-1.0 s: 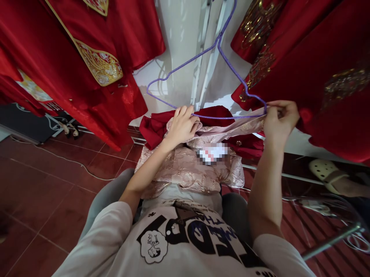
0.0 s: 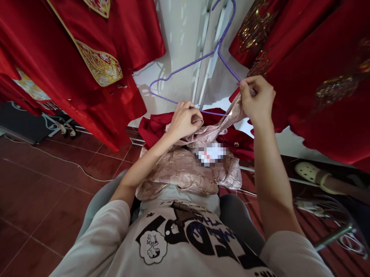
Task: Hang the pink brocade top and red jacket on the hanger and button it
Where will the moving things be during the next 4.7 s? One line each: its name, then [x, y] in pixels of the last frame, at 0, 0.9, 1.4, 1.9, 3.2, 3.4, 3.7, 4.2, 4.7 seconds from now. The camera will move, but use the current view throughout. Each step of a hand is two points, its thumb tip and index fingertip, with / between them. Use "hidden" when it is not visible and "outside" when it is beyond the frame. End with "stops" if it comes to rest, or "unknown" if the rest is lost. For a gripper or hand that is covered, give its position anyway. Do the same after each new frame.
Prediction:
purple wire hanger: [209, 79] [211, 80] [209, 80] [210, 79] [211, 83] [211, 83] [211, 80] [214, 78] [214, 72]
red jacket: [202, 125] [202, 125] [197, 123] [191, 118] [194, 104] [196, 102] [204, 100] [207, 102] [202, 101]
left hand: [198, 120]/[201, 120] [174, 73]/[175, 72] [156, 96]/[152, 101] [154, 80]/[146, 89] [183, 79]/[178, 85] [183, 78]/[177, 85] [182, 79]/[177, 85] [183, 82]/[179, 84] [185, 84]/[181, 86]
right hand: [243, 83]/[239, 86] [245, 83]/[241, 85] [240, 86]/[238, 87] [239, 86]/[238, 87] [214, 105]/[222, 95] [223, 96]/[228, 86] [281, 81]/[273, 76] [270, 95]/[262, 97] [210, 109]/[212, 103]

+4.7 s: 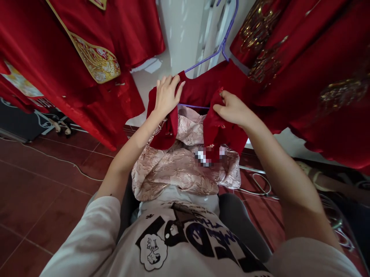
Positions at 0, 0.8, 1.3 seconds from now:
left hand: [186, 82]/[181, 84] [186, 94]/[183, 89] [182, 92]/[182, 90]
right hand: [211, 109]/[213, 102] [205, 95]/[215, 90] [207, 94]/[213, 84]

